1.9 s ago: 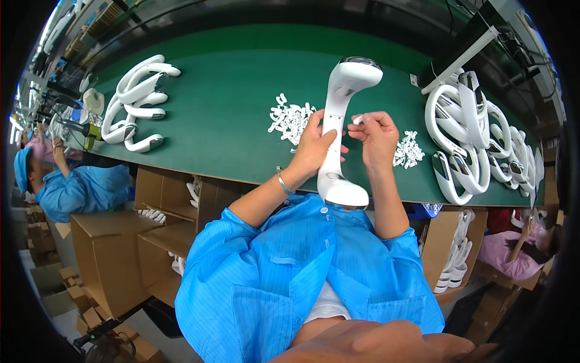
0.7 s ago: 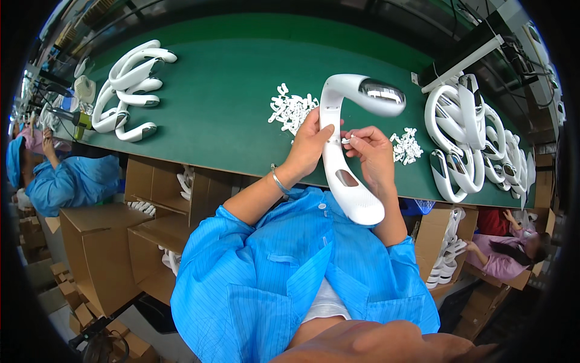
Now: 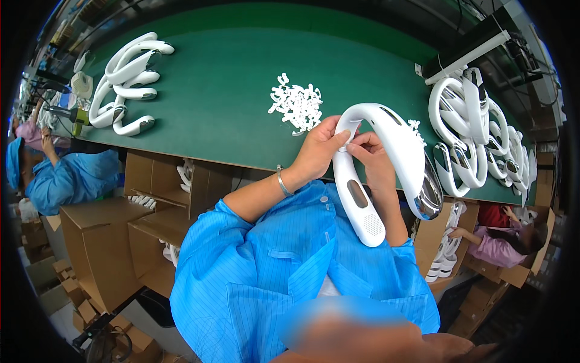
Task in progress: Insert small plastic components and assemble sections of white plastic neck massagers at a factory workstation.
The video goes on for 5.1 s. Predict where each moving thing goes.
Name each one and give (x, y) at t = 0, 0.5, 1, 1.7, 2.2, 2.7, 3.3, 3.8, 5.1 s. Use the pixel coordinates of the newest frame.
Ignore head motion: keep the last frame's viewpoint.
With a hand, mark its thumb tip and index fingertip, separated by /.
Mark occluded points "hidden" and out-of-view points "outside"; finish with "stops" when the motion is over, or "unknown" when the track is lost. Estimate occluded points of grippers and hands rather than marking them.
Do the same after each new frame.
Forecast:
white neck massager: (355, 123) (361, 129) (335, 135) (346, 126) (352, 124) (353, 130) (356, 130) (358, 133) (357, 124)
small white plastic insert: hidden hidden hidden (391, 118) (360, 128) (360, 133) (361, 138) (360, 139) hidden
left hand: (348, 132)/(354, 121) (351, 155)/(354, 121) (342, 141)/(342, 121) (349, 133)/(350, 128) (351, 131)/(353, 125) (355, 136)/(354, 120) (359, 141)/(358, 120) (363, 144)/(363, 124) (358, 114)/(364, 120)
right hand: (352, 148)/(353, 144) (356, 154)/(360, 136) (358, 147)/(358, 137) (394, 122)/(396, 118) (365, 132)/(366, 128) (361, 137)/(364, 134) (365, 144)/(370, 137) (366, 153)/(370, 140) (381, 149)/(371, 139)

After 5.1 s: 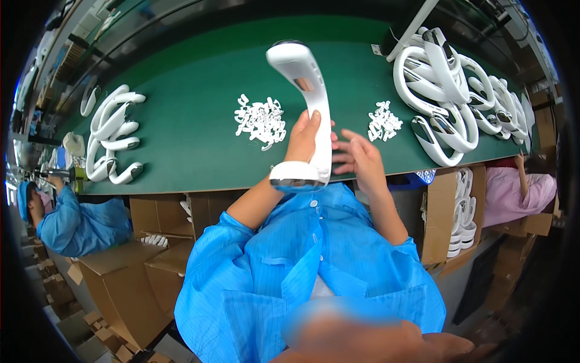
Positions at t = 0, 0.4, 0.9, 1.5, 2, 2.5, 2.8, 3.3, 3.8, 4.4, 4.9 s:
white neck massager: (320, 123) (355, 136) (531, 105) (512, 112) hidden hidden hidden hidden hidden hidden hidden
white neck massager: (88, 101) (88, 101) (88, 101) (88, 101) (88, 101) (88, 101) (81, 88) (94, 72) (143, 70) (156, 64) (250, 82)
left hand: (317, 113)/(327, 117) (362, 108)/(362, 102) (337, 152)/(340, 145) (303, 132)/(307, 126) (167, 118)/(168, 114) (102, 98)/(98, 97) (119, 72)/(114, 72) (132, 71)/(132, 72) (189, 89)/(192, 84) (179, 76)/(176, 74) (249, 95)/(256, 96)
right hand: (350, 140)/(340, 133) (361, 161)/(348, 151) (521, 123)/(518, 124) (519, 132)/(514, 136) (324, 101)/(309, 86) (294, 104)/(280, 102) (307, 112)/(299, 110) (301, 114)/(294, 110) (288, 104)/(281, 100) (285, 97)/(282, 93) (283, 95)/(277, 89)

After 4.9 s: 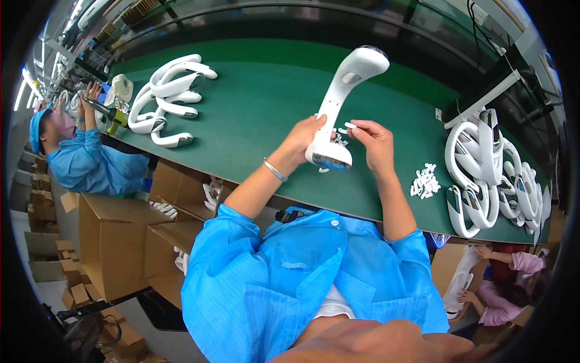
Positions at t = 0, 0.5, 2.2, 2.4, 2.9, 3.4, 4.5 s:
white neck massager: (333, 107) (340, 138) (349, 140) (356, 143) (358, 147) (356, 149) (365, 152)
small white plastic insert: (350, 125) (344, 125) (338, 174) (341, 178) (353, 180) (349, 175) (358, 175)
left hand: (324, 116)/(328, 119) (342, 139)/(338, 119) (332, 145)/(345, 141) (338, 150)/(346, 145) (341, 162)/(355, 155) (344, 169)/(352, 154) (356, 179)/(357, 148)
right hand: (354, 129)/(351, 121) (352, 131)/(349, 125) (347, 178)/(342, 174) (349, 183)/(346, 179) (359, 183)/(357, 176) (358, 176)/(360, 164) (376, 171)/(370, 153)

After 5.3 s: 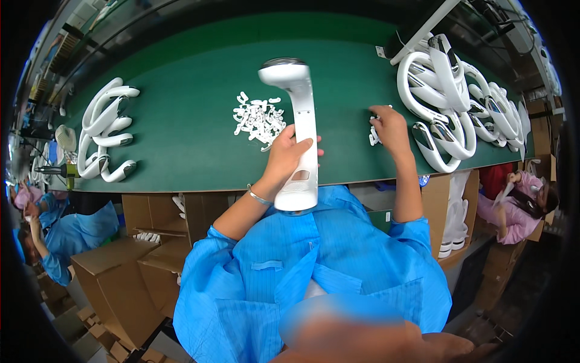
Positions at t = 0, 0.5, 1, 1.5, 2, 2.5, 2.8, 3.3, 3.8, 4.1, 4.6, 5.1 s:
white neck massager: (304, 123) (333, 120) (332, 127) (331, 127) (323, 128) (315, 120) (321, 124) (316, 133) (317, 135) (317, 135) (323, 130) (415, 132)
small white plastic insert: hidden (375, 106) (340, 124) (338, 130) (334, 140) (329, 144) (334, 131) (328, 138) (330, 142) (328, 139) hidden hidden
left hand: (311, 139)/(310, 129) (335, 129)/(333, 118) (339, 135)/(334, 111) (338, 138)/(336, 114) (331, 134)/(329, 115) (323, 128)/(317, 108) (328, 135)/(323, 115) (326, 148)/(325, 121) (319, 146)/(325, 124) (317, 142)/(324, 130) (324, 128)/(327, 126) (405, 101)/(399, 94)
right hand: (374, 121)/(373, 111) (382, 105)/(381, 103) (345, 128)/(345, 123) (345, 133)/(346, 128) (337, 148)/(334, 133) (332, 150)/(330, 135) (336, 132)/(335, 124) (327, 142)/(329, 138) (331, 147)/(337, 136) (330, 141)/(323, 135) (344, 132)/(328, 128) (396, 157)/(379, 148)

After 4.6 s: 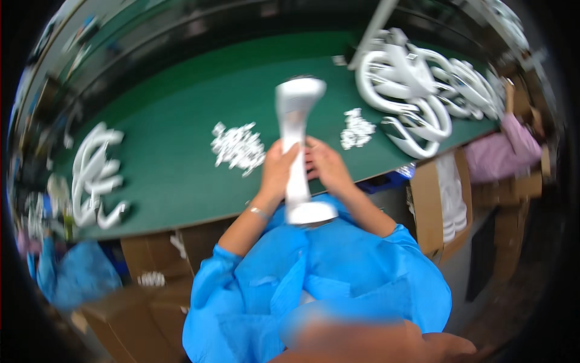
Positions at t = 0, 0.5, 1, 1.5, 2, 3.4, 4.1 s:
white neck massager: (294, 145) (366, 126) (447, 77) (439, 74) hidden hidden (447, 76)
white neck massager: (63, 153) (63, 153) (63, 153) (63, 153) (63, 153) (133, 53) (183, 16)
left hand: (297, 143)/(300, 142) (366, 101)/(361, 96) (229, 128)/(226, 120) (169, 165)/(165, 159) (118, 150)/(112, 148) (152, 60)/(148, 54) (171, 54)/(170, 59)
right hand: (316, 143)/(302, 143) (369, 155)/(352, 151) (454, 108)/(448, 111) (430, 105)/(437, 102) (356, 118)/(350, 110) (349, 126)/(342, 118) (342, 115)/(340, 113)

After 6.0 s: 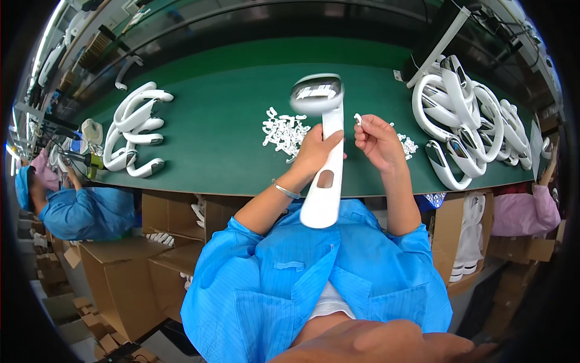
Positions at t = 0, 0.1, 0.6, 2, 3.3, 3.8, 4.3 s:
white neck massager: (333, 132) (332, 129) (335, 134) (339, 137) (311, 119) (324, 113) (340, 108)
small white plastic insert: (358, 118) (353, 118) (340, 123) (343, 129) hidden hidden hidden
small white plastic insert: hidden hidden hidden hidden (342, 125) (337, 130) (333, 135)
left hand: (339, 136)/(336, 130) (341, 135)/(337, 125) (344, 146)/(335, 120) (336, 132)/(341, 125) (326, 140)/(323, 127) (337, 145)/(333, 125) (339, 143)/(338, 127)
right hand: (367, 121)/(362, 122) (361, 121)/(357, 122) (350, 126)/(349, 121) (346, 126)/(343, 116) (345, 120)/(341, 118) (341, 143)/(341, 128) (343, 137)/(339, 132)

